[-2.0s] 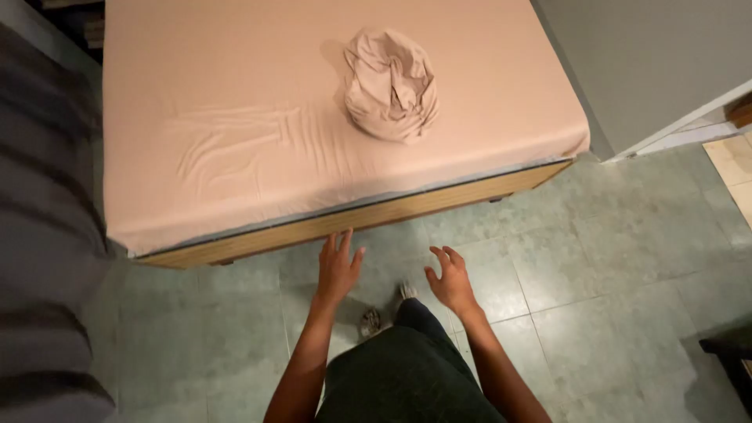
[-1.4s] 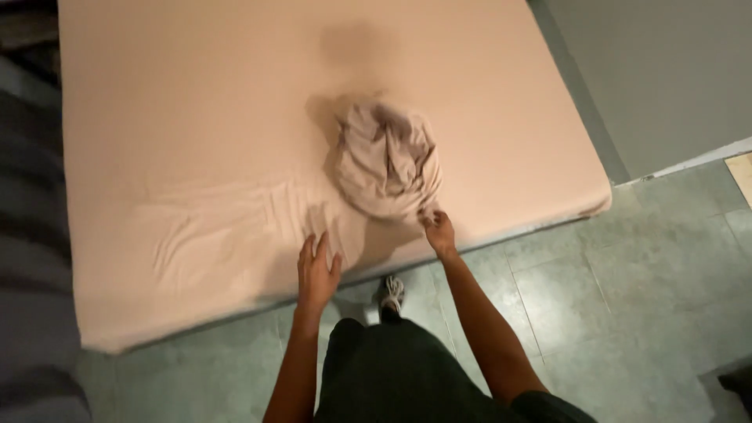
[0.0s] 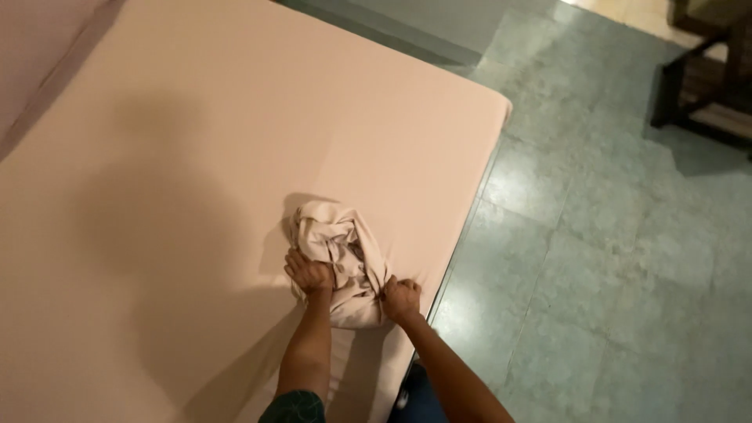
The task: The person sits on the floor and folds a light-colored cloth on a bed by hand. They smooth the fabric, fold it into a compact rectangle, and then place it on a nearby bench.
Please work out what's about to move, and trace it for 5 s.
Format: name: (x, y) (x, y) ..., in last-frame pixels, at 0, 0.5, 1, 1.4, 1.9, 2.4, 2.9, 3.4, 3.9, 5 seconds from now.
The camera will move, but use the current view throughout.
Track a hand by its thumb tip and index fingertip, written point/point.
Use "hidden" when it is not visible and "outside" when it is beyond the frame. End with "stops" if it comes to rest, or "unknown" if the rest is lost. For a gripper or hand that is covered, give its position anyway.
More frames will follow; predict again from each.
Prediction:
light peach pillowcase: (341, 261) (331, 269) (337, 255) (355, 276) (360, 296) (369, 265) (357, 288) (346, 319) (310, 362) (413, 165)
left hand: (321, 259)/(298, 248) (317, 251)/(296, 249) (328, 242)/(318, 233) (296, 229)/(289, 220) (325, 246)/(325, 245) (282, 221)/(276, 223) (295, 261)/(300, 230) (280, 274)/(266, 261) (184, 255)/(183, 231) (120, 27)/outside
right hand: (386, 296)/(393, 281) (373, 298)/(386, 286) (402, 273)/(412, 271) (483, 287)/(474, 286) (426, 300)/(433, 289) (493, 285)/(502, 292) (466, 318)/(470, 315) (504, 335)/(515, 340) outside/(523, 406) outside

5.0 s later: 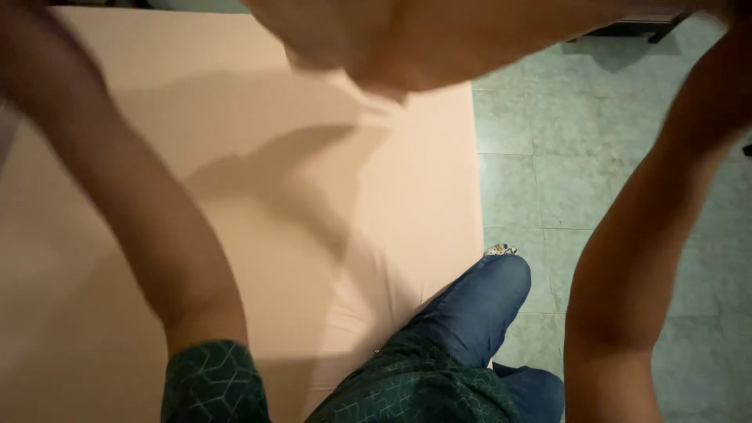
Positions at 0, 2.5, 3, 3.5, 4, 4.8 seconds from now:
light peach pillowcase: (411, 35) (394, 71) (384, 110) (381, 159) (385, 183) (390, 186)
right hand: (712, 29)/(734, 20) (684, 43)/(687, 8) (574, 162)/(588, 148) (529, 247)/(522, 228) (546, 289)/(543, 261) (577, 265)/(571, 260)

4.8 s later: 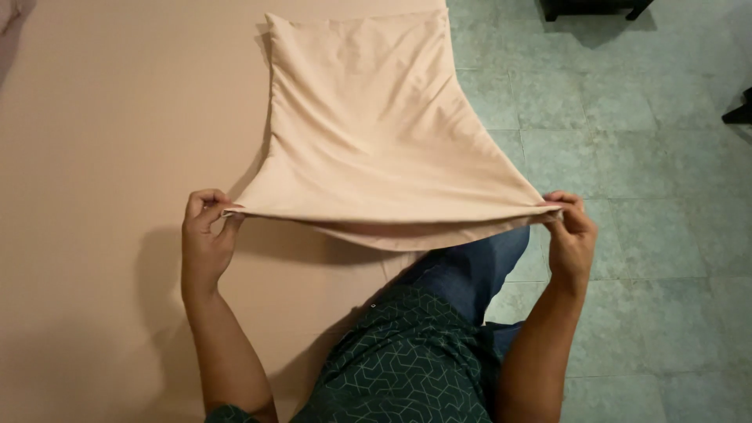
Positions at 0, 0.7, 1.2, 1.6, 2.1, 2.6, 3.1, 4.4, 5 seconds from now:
light peach pillowcase: (367, 135) (369, 193) (362, 185) (359, 189) (362, 185) (360, 183) (359, 180) (359, 177) (348, 174)
left hand: (246, 212)/(246, 211) (215, 216)/(219, 209) (265, 172)/(267, 160) (269, 182)/(268, 174) (270, 183)/(271, 175) (259, 174)/(257, 170) (244, 157)/(242, 154) (258, 112)/(251, 111) (249, 141)/(233, 132)
right hand: (547, 206)/(542, 203) (559, 202)/(555, 201) (462, 163)/(458, 144) (448, 161)/(451, 160) (456, 161)/(456, 161) (458, 156)/(459, 153) (458, 131)/(463, 127) (447, 95)/(449, 100) (463, 129)/(465, 132)

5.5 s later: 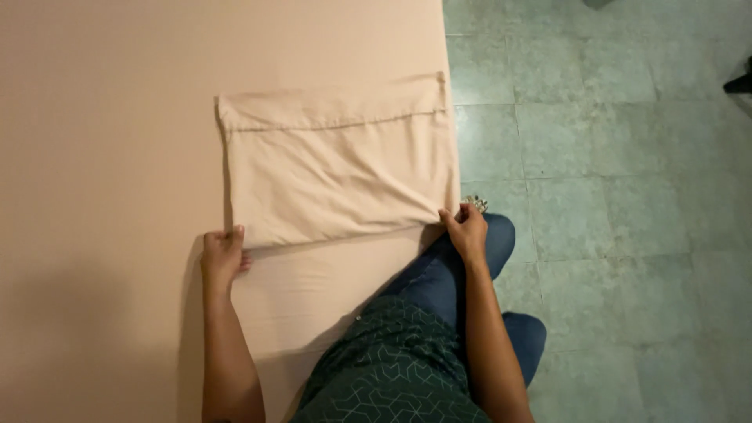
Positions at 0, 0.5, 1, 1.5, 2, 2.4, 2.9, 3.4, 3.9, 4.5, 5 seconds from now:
light peach pillowcase: (341, 162) (340, 157) (342, 157) (349, 188) (352, 198) (352, 190) (356, 193) (346, 188) (344, 181) (346, 177) (348, 175)
left hand: (239, 230)/(226, 237) (233, 226)/(230, 229) (244, 228)/(228, 231) (218, 255)/(222, 246) (226, 255)/(226, 240) (235, 178)/(234, 179) (241, 176)/(238, 175) (232, 171)/(229, 171) (231, 163)/(230, 165) (245, 190)/(225, 180) (241, 189)/(237, 194)
right hand: (441, 213)/(456, 210) (462, 209)/(468, 208) (455, 203)/(461, 204) (492, 225)/(501, 204) (492, 227)/(492, 208) (460, 153)/(463, 150) (463, 150)/(464, 153) (457, 149)/(456, 156) (453, 156)/(457, 160) (454, 181)/(460, 187) (457, 181)/(462, 183)

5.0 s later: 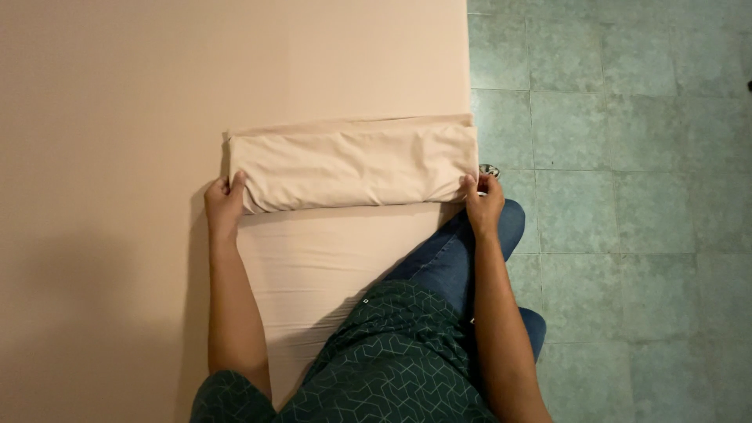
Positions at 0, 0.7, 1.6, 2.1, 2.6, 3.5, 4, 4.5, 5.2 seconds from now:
light peach pillowcase: (354, 163) (353, 168) (364, 209) (359, 158) (354, 157) (344, 137) (342, 131) (344, 134) (343, 147)
left hand: (241, 174)/(236, 178) (250, 185)/(242, 171) (254, 151)/(240, 148) (235, 94)/(218, 87) (242, 107)/(227, 82) (278, 178)/(253, 160) (241, 190)/(232, 188) (261, 185)/(241, 175) (276, 175)/(250, 156)
right hand: (469, 176)/(474, 178) (459, 155)/(463, 152) (457, 134)/(463, 138) (454, 70)/(473, 53) (420, 106)/(423, 87) (425, 166)/(447, 145) (449, 191)/(461, 183) (460, 184)/(466, 177) (405, 156)/(430, 137)

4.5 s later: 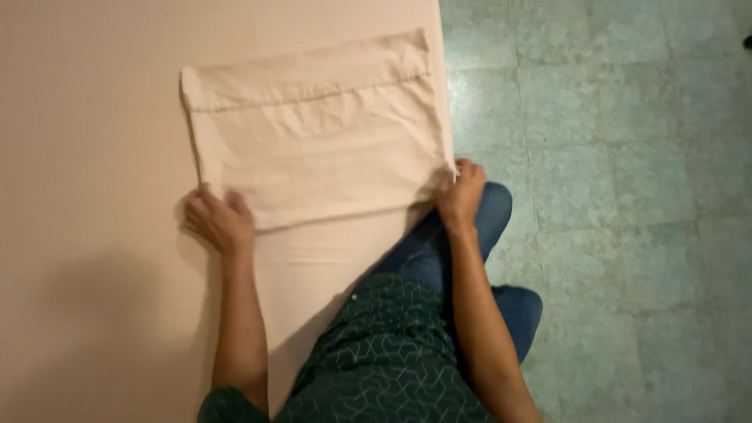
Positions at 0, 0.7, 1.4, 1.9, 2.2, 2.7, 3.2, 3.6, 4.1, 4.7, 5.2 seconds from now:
light peach pillowcase: (320, 133) (321, 146) (323, 145) (321, 145) (317, 146) (319, 144) (325, 148) (331, 149) (324, 147) (309, 141) (314, 126)
left hand: (238, 192)/(216, 183) (255, 180)/(226, 163) (274, 147)/(250, 125) (269, 144)/(244, 123) (267, 147)/(243, 126) (355, 110)/(336, 84) (248, 112)/(226, 89) (249, 112)/(228, 89) (246, 111)/(224, 87) (242, 105)/(215, 89) (249, 186)/(224, 168)
right hand: (445, 175)/(450, 167) (386, 151)/(410, 129) (388, 150)/(408, 129) (292, 154)/(298, 122) (369, 131)/(385, 102) (393, 124)/(415, 98) (395, 130)/(416, 102) (282, 117)/(290, 83) (383, 83)/(402, 56) (345, 142)/(355, 113) (417, 139)/(440, 125)

